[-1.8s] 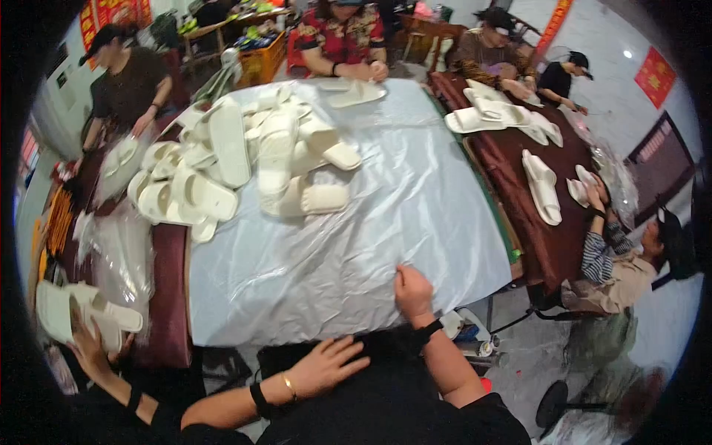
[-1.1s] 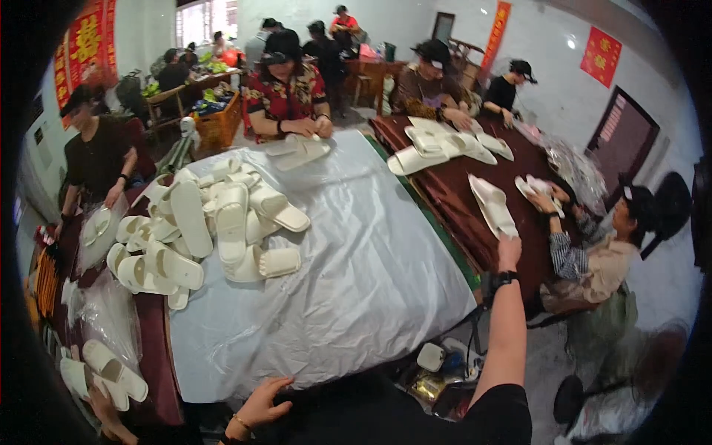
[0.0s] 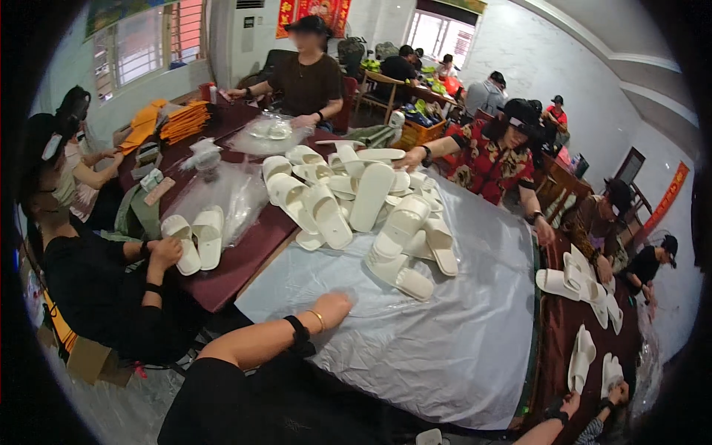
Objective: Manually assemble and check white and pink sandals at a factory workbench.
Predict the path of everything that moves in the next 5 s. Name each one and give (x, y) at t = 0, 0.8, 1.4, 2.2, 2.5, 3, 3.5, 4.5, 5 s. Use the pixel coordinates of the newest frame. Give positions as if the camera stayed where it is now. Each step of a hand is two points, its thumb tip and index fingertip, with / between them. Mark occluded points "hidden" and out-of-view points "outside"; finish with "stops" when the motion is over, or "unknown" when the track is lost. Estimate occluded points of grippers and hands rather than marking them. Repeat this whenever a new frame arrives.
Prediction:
large white slide sandal: (580, 362) (438, 350) (411, 345) (336, 329) (361, 335) (360, 342) (362, 339) (365, 343) (368, 347)
large white slide sandal: (583, 354) (449, 345) (424, 347) (438, 381) (404, 349) (407, 352) (402, 352) (406, 353) (407, 356)
left hand: (345, 312)/(344, 309) (358, 321)/(360, 307) (368, 341)/(365, 329) (316, 283)/(325, 279) (371, 283)/(373, 277) (354, 335)/(349, 318) (367, 349)/(372, 334) (352, 343)/(356, 331) (370, 319)/(366, 313)
right hand: (574, 390)/(573, 390) (390, 391)/(388, 384) (459, 357)/(461, 364) (491, 364)/(488, 364) (457, 326)/(465, 316) (421, 359)/(435, 349) (410, 364)/(421, 348) (383, 392)/(382, 396) (371, 353)/(365, 357)

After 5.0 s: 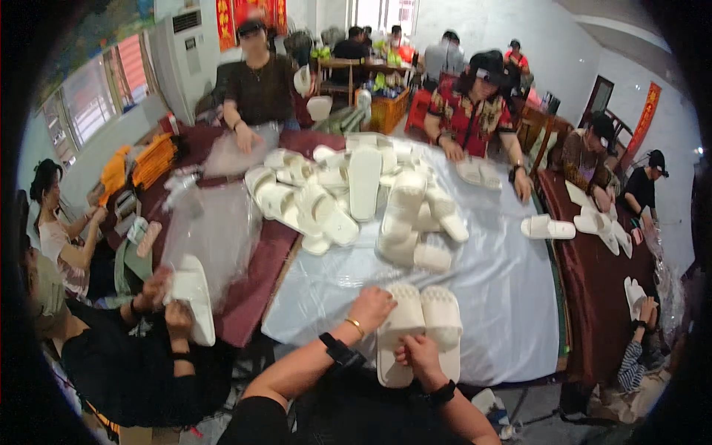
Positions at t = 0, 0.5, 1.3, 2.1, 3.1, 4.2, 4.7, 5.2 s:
large white slide sandal: (443, 332) (443, 332) (443, 332) (443, 332) (440, 332) (435, 335) (429, 345) (432, 339)
left hand: (393, 304)/(386, 299) (402, 290)/(392, 291) (407, 290)/(407, 287) (407, 290)/(406, 285) (433, 292)/(433, 291) (419, 292)/(419, 290) (413, 301)/(415, 298) (427, 300)/(425, 297)
right hand: (405, 337)/(401, 342) (400, 327)/(396, 323) (402, 331)/(399, 324) (446, 340)/(441, 335) (434, 334)/(427, 339) (435, 331)/(432, 329) (418, 298)/(414, 293) (429, 297)/(425, 296)

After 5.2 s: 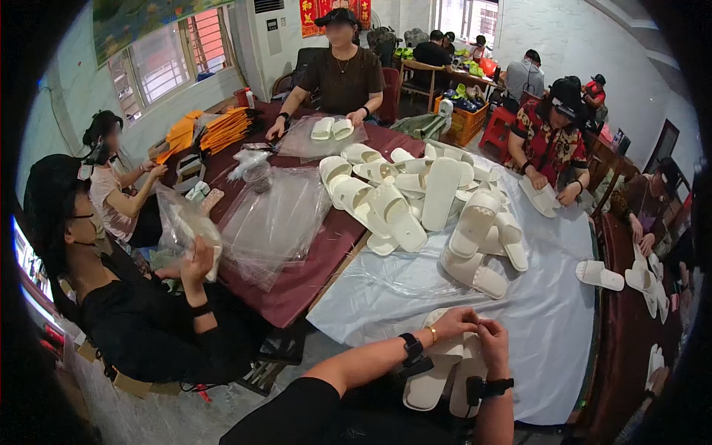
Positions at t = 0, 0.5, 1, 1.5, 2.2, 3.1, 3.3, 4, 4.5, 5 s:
left hand: (477, 328)/(476, 324) (480, 328)/(480, 326) (478, 324)/(481, 323) (465, 318)/(467, 315) (472, 321)/(475, 316) (476, 324)/(477, 322) (475, 324)/(476, 321) (473, 326)/(473, 324) (469, 322)/(474, 317) (477, 325)/(477, 321)

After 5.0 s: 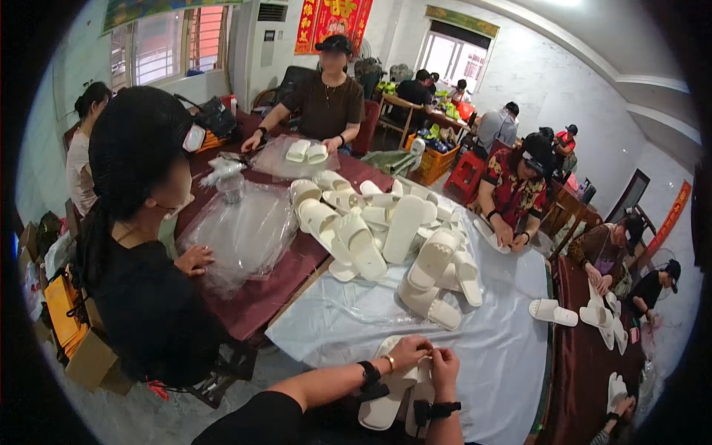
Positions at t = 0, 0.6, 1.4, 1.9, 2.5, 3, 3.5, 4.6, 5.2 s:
large white slide sandal: (387, 386) (387, 386) (387, 386) (390, 378) (385, 379) (385, 376) (393, 387) (376, 264) (376, 264)
large white slide sandal: (422, 392) (418, 392) (421, 391) (432, 388) (426, 386) (427, 381) (431, 386) (410, 247) (410, 247)
left hand: (430, 352)/(429, 348) (424, 353)/(425, 348) (437, 345)/(445, 324) outside (415, 418)/outside (475, 426)/outside (422, 421)/(438, 416) (395, 342)/(395, 341) (398, 346)/(403, 330)
right hand: (435, 351)/(432, 352) (426, 349)/(425, 351) (443, 370)/(446, 367) (408, 390)/(424, 388) (400, 383)/(416, 386) (401, 382)/(414, 385) (412, 393)/(421, 384) (472, 392)/(468, 391) (528, 347)/(530, 345)

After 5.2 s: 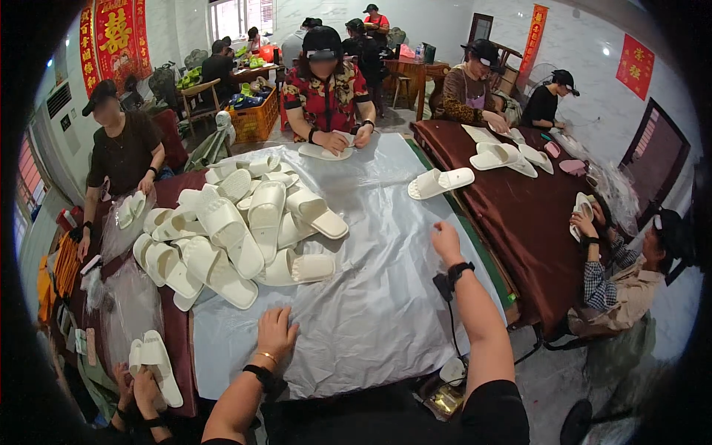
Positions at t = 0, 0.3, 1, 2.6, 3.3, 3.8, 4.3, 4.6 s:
small white slide sandal: (441, 182) (438, 183) (435, 183) (377, 303) stops
large white slide sandal: hidden hidden hidden (546, 226) (538, 218) (536, 210) (519, 232) (377, 309)
large white slide sandal: hidden hidden hidden (546, 235) (539, 226) (539, 219) (523, 246) (403, 320)
left hand: (297, 327)/(289, 310) (296, 331)/(288, 315) (294, 334)/(287, 318) (294, 326)/(288, 312) (297, 332)/(290, 318) (284, 318)/(284, 310) (280, 308)/(277, 299) (290, 323)/(293, 315)
right hand: (433, 232)/(434, 228) (436, 204)/(440, 192) (430, 202)/(434, 193) (463, 295)/(471, 283) (538, 235)/(554, 250) (552, 238)/(551, 244) (541, 278)/(540, 275) (458, 321)/(451, 310)

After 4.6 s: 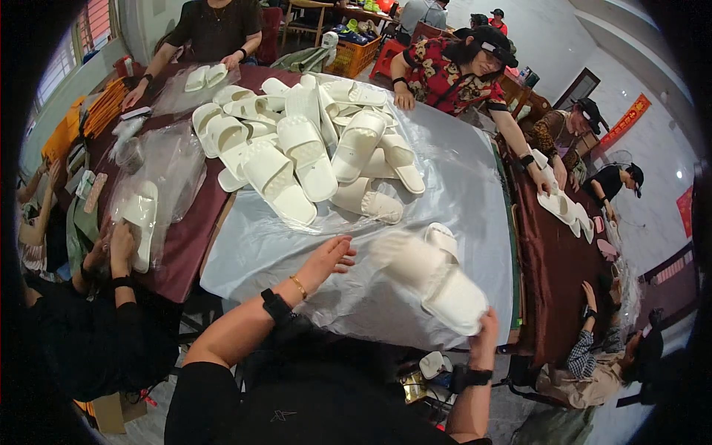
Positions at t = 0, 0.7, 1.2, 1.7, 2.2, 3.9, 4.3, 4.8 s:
large white slide sandal: (421, 274) (349, 287) (349, 286) (349, 286) (349, 285) (350, 287) (350, 289) (385, 274)
large white slide sandal: (443, 293) (398, 307) (396, 308) (396, 308) (396, 308) (396, 308) (383, 323) (368, 318)
small white slide sandal: hidden (478, 249) (478, 249) (493, 249) (498, 281) stops
left hand: (347, 248)/(349, 242) (307, 307)/(308, 302) (301, 302)/(297, 291) (295, 307)/(293, 297) (297, 297)/(297, 293) (306, 297)/(306, 294) (314, 300)/(312, 294) (301, 270)/(301, 264)
right hand: (482, 318)/(480, 305) (421, 338)/(421, 336) (499, 254)/(511, 244) (501, 262)/(506, 259) (513, 243)/(514, 241) (391, 289)/(375, 272) (376, 297)/(362, 285) (389, 306)/(388, 292)

